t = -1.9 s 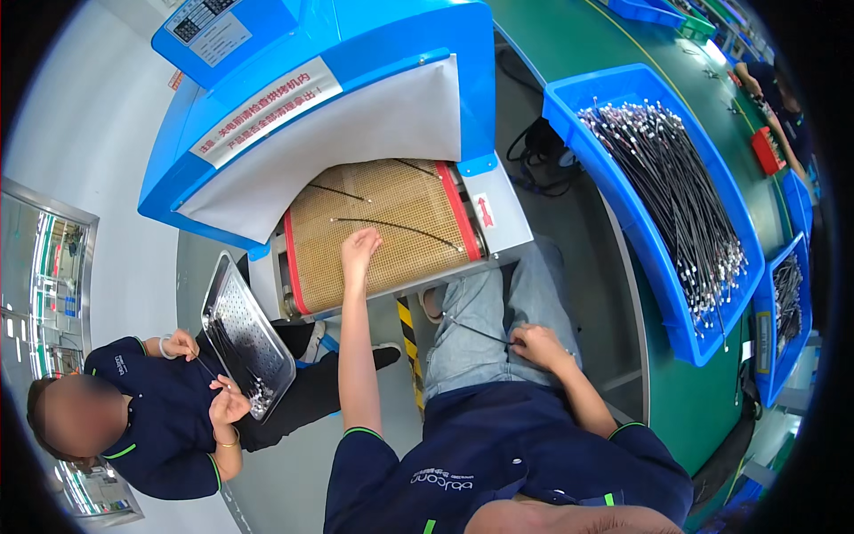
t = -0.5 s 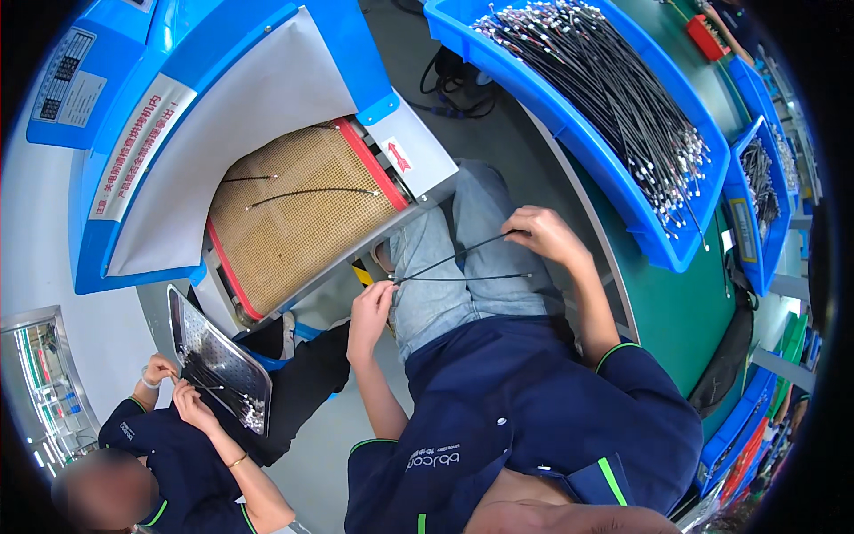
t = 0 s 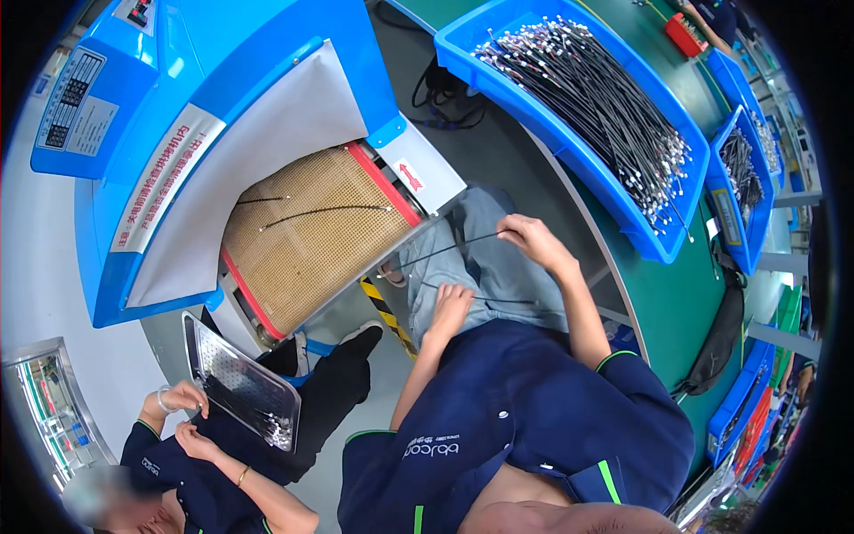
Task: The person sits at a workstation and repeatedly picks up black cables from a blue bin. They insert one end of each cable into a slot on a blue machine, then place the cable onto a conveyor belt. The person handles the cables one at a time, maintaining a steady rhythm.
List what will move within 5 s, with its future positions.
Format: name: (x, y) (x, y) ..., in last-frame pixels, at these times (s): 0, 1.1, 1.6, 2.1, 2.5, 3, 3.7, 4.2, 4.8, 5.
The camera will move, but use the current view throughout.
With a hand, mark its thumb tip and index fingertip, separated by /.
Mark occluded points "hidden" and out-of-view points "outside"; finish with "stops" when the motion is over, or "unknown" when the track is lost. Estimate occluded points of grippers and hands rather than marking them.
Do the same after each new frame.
black cable with white connectors: (451, 247) (465, 263) (477, 247) (491, 248) (492, 245) (498, 251) (507, 253) (501, 262) (472, 261) (464, 254)
left hand: (472, 303)/(470, 295) (433, 304)/(421, 290) (441, 288)/(436, 287) (441, 287)/(431, 282) (450, 291)/(442, 285) (447, 289)/(443, 280) (443, 283)/(440, 273) (438, 288)/(436, 282) (407, 286)/(403, 280) (398, 280)/(380, 269)
right hand: (501, 238)/(501, 231) (475, 260)/(471, 255) (464, 278)/(457, 273) (461, 275)/(457, 269) (459, 287)/(455, 280) (463, 285)/(459, 278) (461, 283)/(458, 277) (464, 283)/(457, 274) (485, 265)/(482, 257) (486, 256)/(488, 252)

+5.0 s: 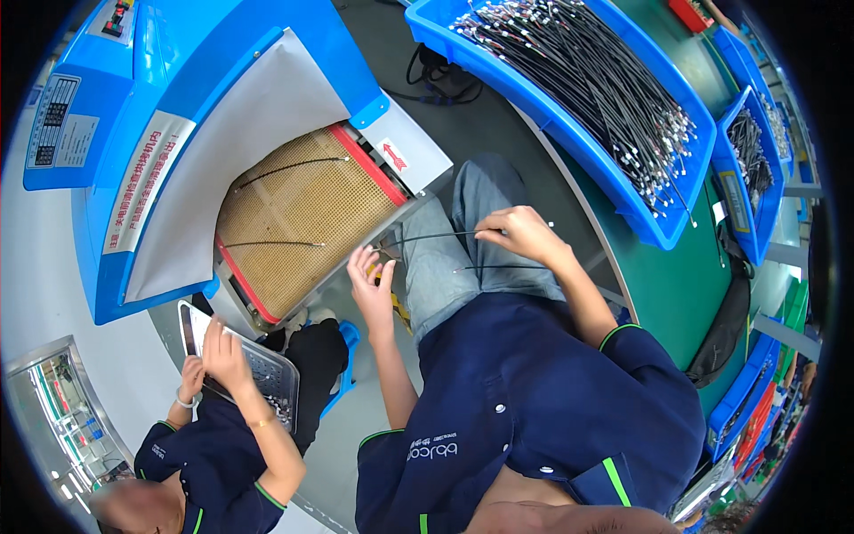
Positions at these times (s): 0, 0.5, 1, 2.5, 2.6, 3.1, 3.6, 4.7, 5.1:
black cable with white connectors: (456, 234) (424, 250) (416, 250) (418, 252) (418, 254) (415, 253) (343, 227) (317, 189) (317, 189)
black cable with white connectors: (511, 266) (511, 266) (511, 266) (511, 266) (511, 266) (511, 266) (511, 266) (489, 254) (439, 236)
left hand: (391, 260)/(372, 248) (395, 259)/(394, 251) (388, 262)/(388, 254) (387, 262)/(387, 255) (387, 262)/(387, 255) (387, 260)/(386, 251) (337, 224)/(335, 216) (343, 233)/(338, 222) (410, 257)/(406, 239)
right hand: (479, 237)/(482, 232) (479, 240)/(478, 232) (473, 238)/(475, 231) (475, 241)/(479, 233) (477, 243)/(480, 234) (477, 241)/(477, 230) (498, 259)/(499, 244) (495, 253)/(496, 247) (464, 232)/(465, 223)

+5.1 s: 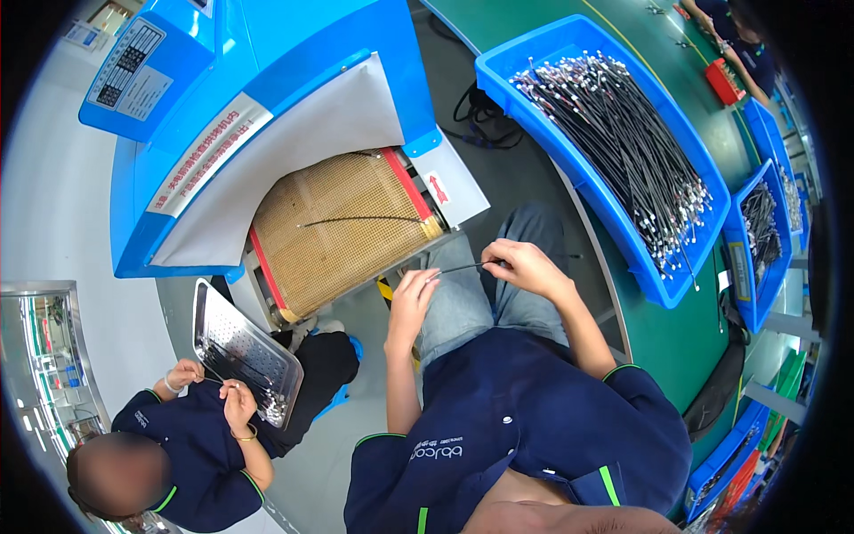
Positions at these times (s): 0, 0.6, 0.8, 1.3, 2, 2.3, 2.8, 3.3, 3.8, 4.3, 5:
black cable with white connectors: (488, 263) (475, 258) (498, 260) (521, 255) (517, 262) (515, 268) (471, 263) (464, 261) (458, 267) (455, 269) (367, 221)
left hand: (435, 284)/(434, 268) (387, 293)/(386, 289) (422, 290)/(421, 285) (456, 289)/(450, 280) (447, 290)/(446, 282) (436, 290)/(438, 284) (380, 300)/(377, 293) (378, 302)/(376, 295) (373, 303)/(371, 297) (374, 302)/(373, 296) (313, 228)/(311, 226)
right hand: (489, 269)/(491, 261) (527, 255)/(522, 244) (507, 265)/(502, 255) (469, 286)/(468, 276) (474, 284)/(476, 274) (475, 289)/(478, 281) (530, 259)/(527, 248) (529, 258)/(530, 249) (527, 259)/(528, 252) (528, 263)/(528, 257) (431, 234)/(434, 227)

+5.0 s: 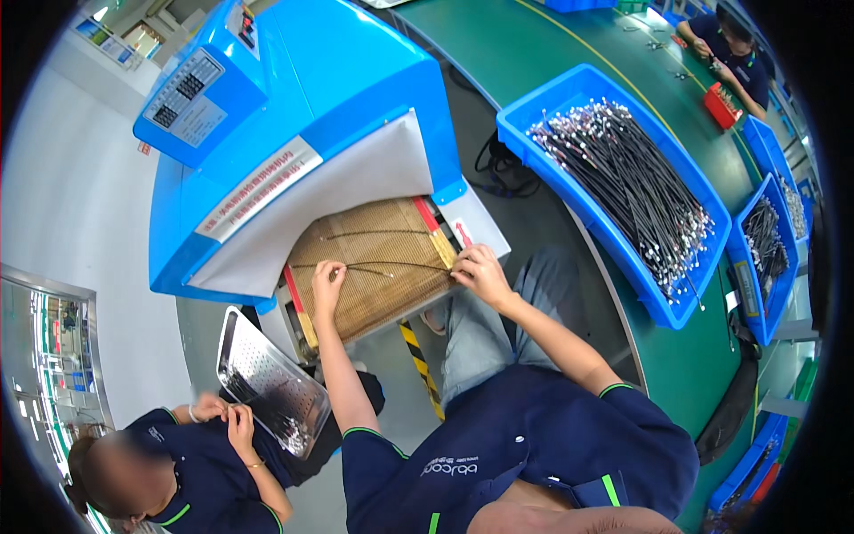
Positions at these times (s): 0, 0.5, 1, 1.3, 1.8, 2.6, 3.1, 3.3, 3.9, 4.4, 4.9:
black cable with white connectors: (396, 263) (395, 238) stops
bundle of black cables: hidden hidden (669, 180) (662, 188) (658, 181) (660, 175) (652, 191) (652, 183) (691, 161) (709, 153) (705, 181)
left hand: (344, 269)/(342, 266) (362, 253)/(357, 242) outside outside outside outside (543, 380)/(549, 388) (528, 370)/(534, 378) (618, 279)/(622, 274) (647, 203)/(647, 186) (653, 196)/(655, 178)
right hand: (456, 276)/(459, 270) (465, 223)/(468, 214) (633, 157)/(650, 138) (635, 167)/(652, 153) (641, 166)/(646, 147) (651, 163)/(656, 145) (623, 176)/(633, 160) (626, 173)/(632, 159) (671, 155)/(670, 146) (691, 147)/(689, 131) (687, 175)/(688, 140)

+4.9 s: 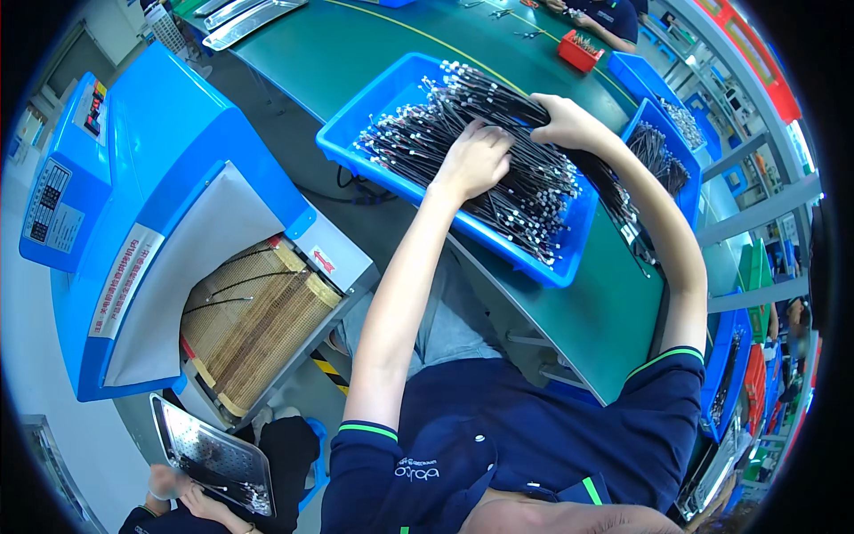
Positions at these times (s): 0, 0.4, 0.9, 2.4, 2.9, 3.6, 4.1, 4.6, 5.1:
bundle of black cables: (550, 127) (598, 42) (504, 104) (418, 369) stops
left hand: (502, 161)/(500, 143) (500, 151)/(492, 128) (366, 175)/(391, 142) (396, 399)/(400, 390) (360, 368)/(352, 352) (367, 376)/(364, 371) stops
right hand: (532, 128)/(528, 93) (568, 23)/(572, 2) (492, 51)/(497, 26) (418, 378)/(408, 360) (418, 349)/(417, 345) (384, 365)/(378, 361) (390, 360)/(386, 357) stops

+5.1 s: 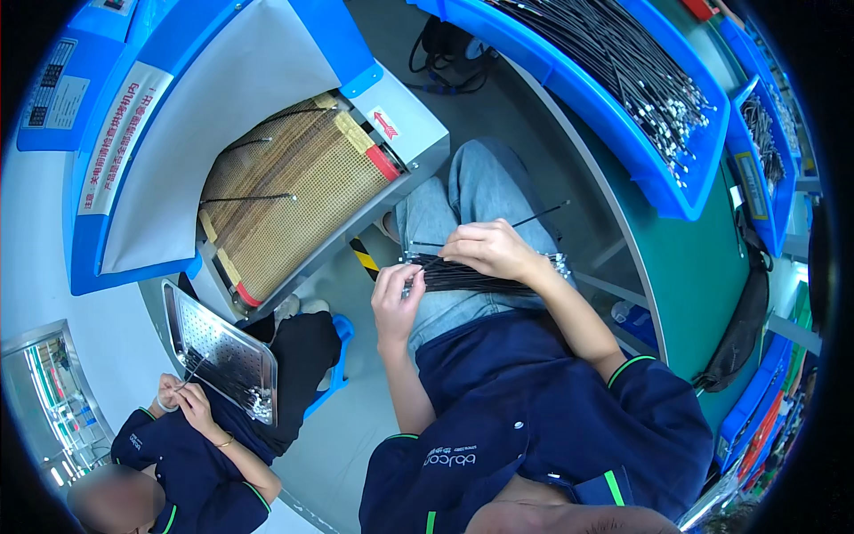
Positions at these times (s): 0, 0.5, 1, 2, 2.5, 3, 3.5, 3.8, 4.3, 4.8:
black cable with white connectors: (491, 236) (485, 239) (488, 240) (430, 252) (423, 260) (426, 263) (348, 209) (319, 184) (311, 181) (311, 181)
left hand: (420, 274)/(416, 269) (420, 277)/(416, 271) (422, 280)/(418, 275) (352, 304)/(348, 302) (347, 307)/(342, 305) (342, 305)/(337, 303) (284, 239)/(280, 236) (264, 208)/(260, 207) (438, 286)/(430, 236) (478, 290)/(471, 255)
right hand: (452, 261)/(447, 254) (451, 262)/(447, 257) (452, 265)/(450, 260) (501, 225)/(501, 220) (502, 233)/(502, 226) (504, 245)/(506, 237) (436, 199)/(437, 191) (392, 175)/(393, 168) (452, 225)/(449, 212) (480, 259)/(478, 260)

